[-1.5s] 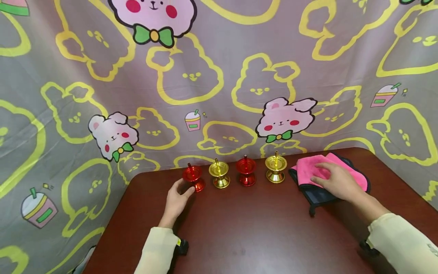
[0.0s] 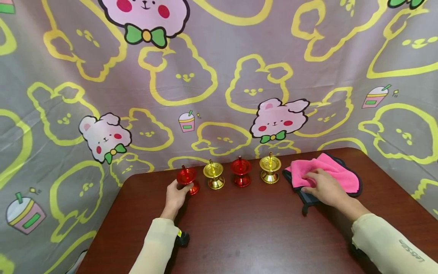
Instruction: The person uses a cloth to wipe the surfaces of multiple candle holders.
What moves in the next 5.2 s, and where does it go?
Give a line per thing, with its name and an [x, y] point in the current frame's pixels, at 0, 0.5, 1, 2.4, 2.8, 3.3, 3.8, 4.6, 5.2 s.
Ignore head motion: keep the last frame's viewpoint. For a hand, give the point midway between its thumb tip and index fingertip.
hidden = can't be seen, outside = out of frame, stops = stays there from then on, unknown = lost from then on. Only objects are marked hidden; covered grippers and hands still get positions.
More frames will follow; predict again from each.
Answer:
red candle holder: [188, 180] [191, 189] [204, 199] [241, 215] [241, 217] [244, 218] [246, 218] [248, 211] [251, 214]
pink and dark gray cloth: [322, 178] [322, 183] [316, 198] [278, 221] [279, 224] stops
left hand: [190, 182] [193, 189] [207, 199] [245, 213] [246, 219] [249, 221] [251, 222] [246, 215] [252, 220]
right hand: [302, 185] [305, 190] [300, 194] [256, 205] [259, 212] [256, 215] [257, 216] [259, 207] [262, 207]

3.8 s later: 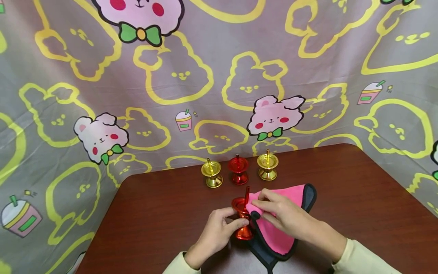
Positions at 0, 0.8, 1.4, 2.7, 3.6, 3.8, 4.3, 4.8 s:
red candle holder: [244, 215] [246, 209] [249, 211] [244, 209] [246, 210] [246, 209] stops
left hand: [249, 219] [244, 212] [250, 217] [243, 213] [248, 213] [248, 213] [245, 219] [244, 209]
right hand: [255, 213] [257, 204] [260, 204] [253, 204] [257, 202] [257, 203] [253, 208] [257, 201]

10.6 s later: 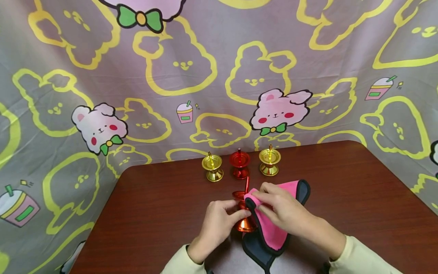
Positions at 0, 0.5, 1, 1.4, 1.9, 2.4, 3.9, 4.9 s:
red candle holder: [245, 207] [244, 208] [242, 198] [242, 194] [243, 196] [243, 195] [245, 194] [241, 193]
left hand: [250, 210] [248, 213] [242, 200] [241, 195] [243, 197] [242, 197] [243, 198] [235, 194]
right hand: [254, 205] [251, 206] [255, 190] [257, 192] [251, 203] [249, 206] [253, 204] [252, 202]

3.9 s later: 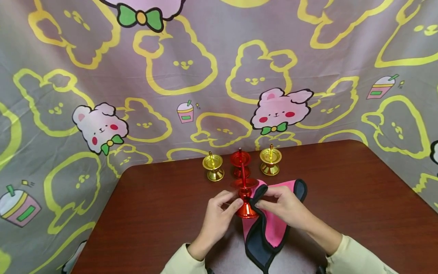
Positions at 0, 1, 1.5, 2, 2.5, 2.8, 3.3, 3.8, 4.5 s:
left hand: [244, 198] [235, 194] [241, 196] stops

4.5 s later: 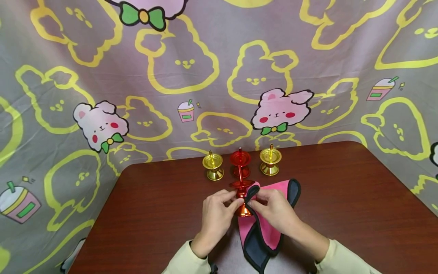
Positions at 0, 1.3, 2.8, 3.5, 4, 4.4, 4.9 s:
red candle holder: [242, 194] [244, 195] [244, 198] [242, 196] [240, 198] [239, 197] [231, 193]
left hand: [242, 197] [241, 199] [241, 198] [240, 198] [239, 199] [238, 198] [230, 194]
right hand: [246, 203] [253, 202] [254, 207] [249, 205] [246, 207] [246, 204] [255, 198]

